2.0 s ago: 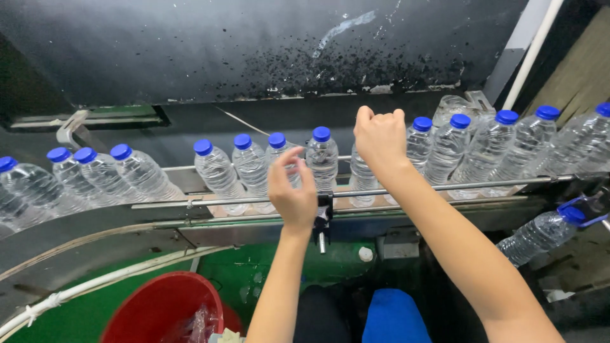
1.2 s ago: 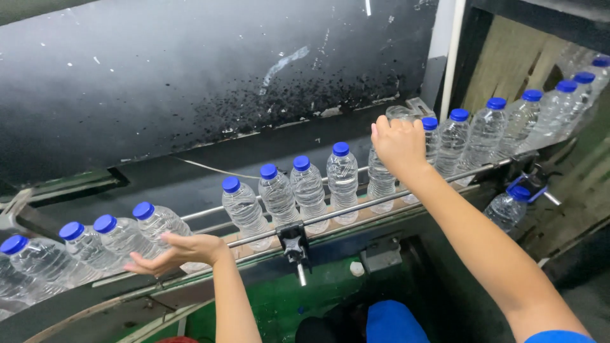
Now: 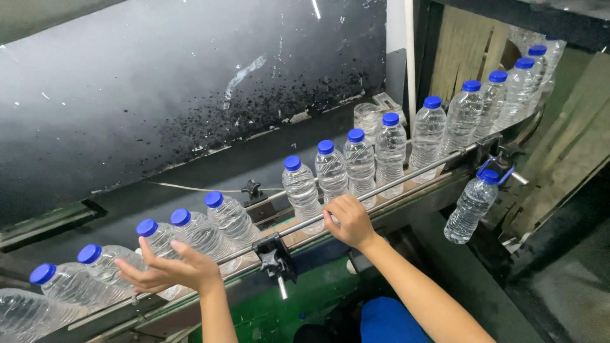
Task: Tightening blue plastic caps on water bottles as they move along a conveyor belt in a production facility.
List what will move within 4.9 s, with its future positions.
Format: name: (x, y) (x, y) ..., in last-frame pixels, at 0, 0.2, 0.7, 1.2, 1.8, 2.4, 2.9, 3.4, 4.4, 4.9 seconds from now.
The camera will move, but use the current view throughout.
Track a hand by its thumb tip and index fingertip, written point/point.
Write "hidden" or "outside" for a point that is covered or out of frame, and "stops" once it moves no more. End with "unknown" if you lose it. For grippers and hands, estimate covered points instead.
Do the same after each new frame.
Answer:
clear water bottle with blue cap: (167, 250) (167, 250) (221, 227) (252, 215) (299, 193) (336, 182) (358, 186) (358, 186) (358, 186) hidden
clear water bottle with blue cap: hidden hidden hidden hidden hidden hidden (168, 254) (168, 254) (286, 201) (321, 194)
left hand: (168, 242)/(146, 238) (183, 234)/(153, 233) (232, 208)/(210, 205) (270, 218)/(241, 189) (317, 196)/(286, 173) (242, 200)/(230, 190) (238, 209)/(216, 204) (226, 211)/(184, 218) (305, 185)/(279, 176) (245, 211)/(232, 197)
right hand: (326, 211)/(325, 212) (326, 211)/(327, 214) (320, 209)/(322, 213) (225, 203)/(239, 197) (281, 169)/(294, 172) (325, 142)/(336, 143) (317, 137)/(320, 131) (189, 201)/(195, 190) (277, 168)/(297, 172) (306, 151)/(330, 153)

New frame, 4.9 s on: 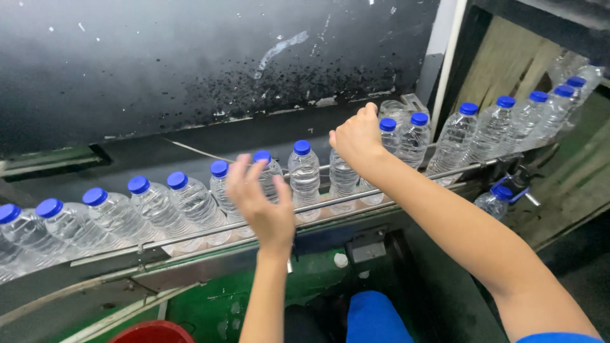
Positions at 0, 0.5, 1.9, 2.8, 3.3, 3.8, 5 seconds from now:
clear water bottle with blue cap: (343, 177) (380, 158) hidden hidden hidden hidden hidden
left hand: (272, 178)/(265, 161) (285, 191)/(238, 157) (331, 183)/(322, 154) (411, 175)/(396, 136) (253, 157)/(219, 141) (298, 181)/(280, 153) (267, 165)/(244, 161)
right hand: (333, 133)/(356, 140) (245, 167)/(256, 161) (346, 123)/(357, 111) (402, 119)/(409, 123) (420, 111)/(435, 104) (266, 153)/(283, 145) (359, 122)/(369, 118)

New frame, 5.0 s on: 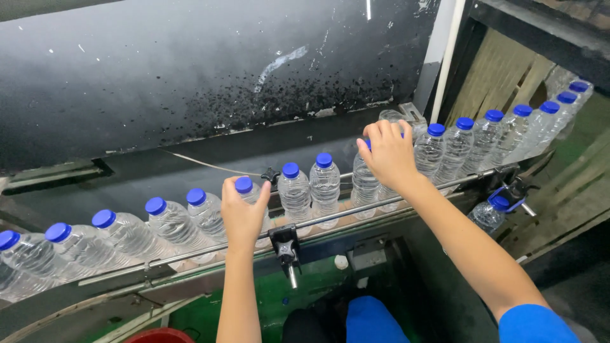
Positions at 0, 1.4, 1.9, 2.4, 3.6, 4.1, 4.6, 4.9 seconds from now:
clear water bottle with blue cap: (251, 205) (347, 186) (376, 178) (405, 169) (453, 152) hidden hidden hidden
clear water bottle with blue cap: hidden hidden hidden hidden (152, 238) (194, 228) (235, 221) (289, 231)
left hand: (268, 184)/(245, 180) (299, 210)/(294, 192) (216, 198)/(183, 191) (258, 189)/(235, 178) (176, 214)/(151, 213) (216, 220)/(176, 200) (269, 205)/(237, 188) (289, 199)/(237, 174)
right hand: (358, 140)/(368, 136) (338, 147)/(354, 146) (375, 137)/(375, 148) (403, 127)/(404, 137) (375, 196)/(373, 197) (374, 198)/(372, 199) stops

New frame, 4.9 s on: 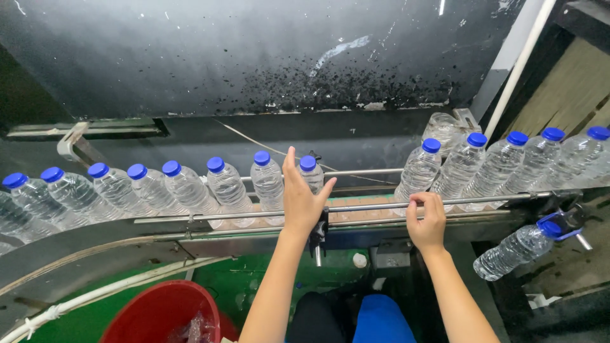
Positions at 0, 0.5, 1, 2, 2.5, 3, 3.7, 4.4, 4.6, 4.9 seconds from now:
clear water bottle with blue cap: (269, 188) (269, 188) (344, 182) (407, 184) (445, 173) (445, 173) hidden hidden hidden hidden
left hand: (333, 180)/(290, 147) (312, 181)/(291, 157) (362, 194)/(345, 154) (328, 183)/(331, 170) (204, 183)/(179, 177) (251, 181)/(216, 161) (306, 190)/(262, 165) (228, 165)/(211, 156) (246, 164)/(232, 155) (261, 179)/(241, 162)
right hand: (413, 199)/(410, 200) (405, 190)/(405, 189) (339, 160)/(349, 149) (414, 138)/(427, 143) (390, 192)/(391, 190) (400, 201)/(398, 206) stops

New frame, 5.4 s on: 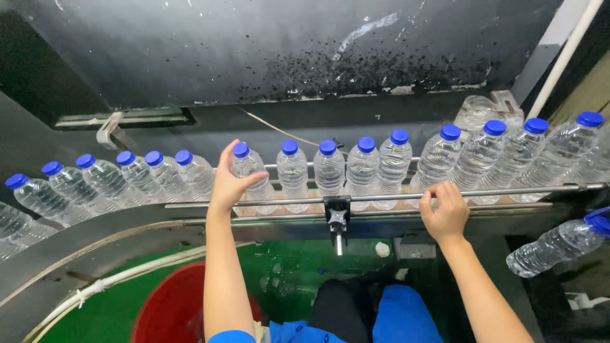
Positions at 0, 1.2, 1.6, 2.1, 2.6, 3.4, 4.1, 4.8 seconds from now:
clear water bottle with blue cap: hidden hidden hidden hidden hidden (267, 177) (322, 172) (377, 177)
left hand: (267, 178)/(234, 142) (253, 158)/(228, 142) (295, 164)/(271, 148) (332, 174)/(292, 143) (384, 161)/(350, 129) (289, 171)/(265, 162) (342, 184)/(325, 150) (362, 172)/(358, 154)
right hand: (427, 191)/(428, 198) (425, 190)/(425, 196) (351, 173)/(349, 170) (302, 152)/(307, 145) (356, 136)/(374, 130) (362, 140)/(367, 137) (315, 148)/(327, 142) (374, 137)/(389, 143)

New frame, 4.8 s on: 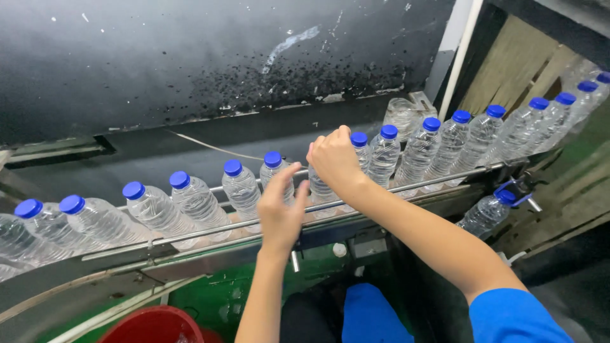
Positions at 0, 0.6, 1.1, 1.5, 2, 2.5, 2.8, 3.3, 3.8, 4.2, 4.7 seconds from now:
clear water bottle with blue cap: (322, 186) (367, 180) (469, 142) (469, 142) (469, 142) hidden hidden hidden hidden hidden hidden
clear water bottle with blue cap: hidden hidden hidden hidden hidden (240, 194) (240, 194) (288, 172) (316, 179) (337, 175) (357, 175)
left hand: (307, 184)/(300, 166) (253, 177)/(232, 160) (297, 186)/(267, 154) (333, 182)/(313, 151) (358, 188)/(350, 161) (288, 168)/(276, 157) (274, 168)/(257, 156) (310, 164)/(277, 148) (337, 175)/(317, 155) (341, 180)/(334, 155) (277, 172)/(264, 163)
right hand: (314, 146)/(329, 150) (354, 134)/(368, 141) (269, 165)/(288, 151) (297, 157)/(311, 147) (349, 134)/(361, 139) (377, 130)/(395, 133) (385, 165)/(391, 153) (304, 153)/(300, 143) (309, 151)/(322, 159) (332, 145)/(351, 151) (354, 140)/(375, 135)

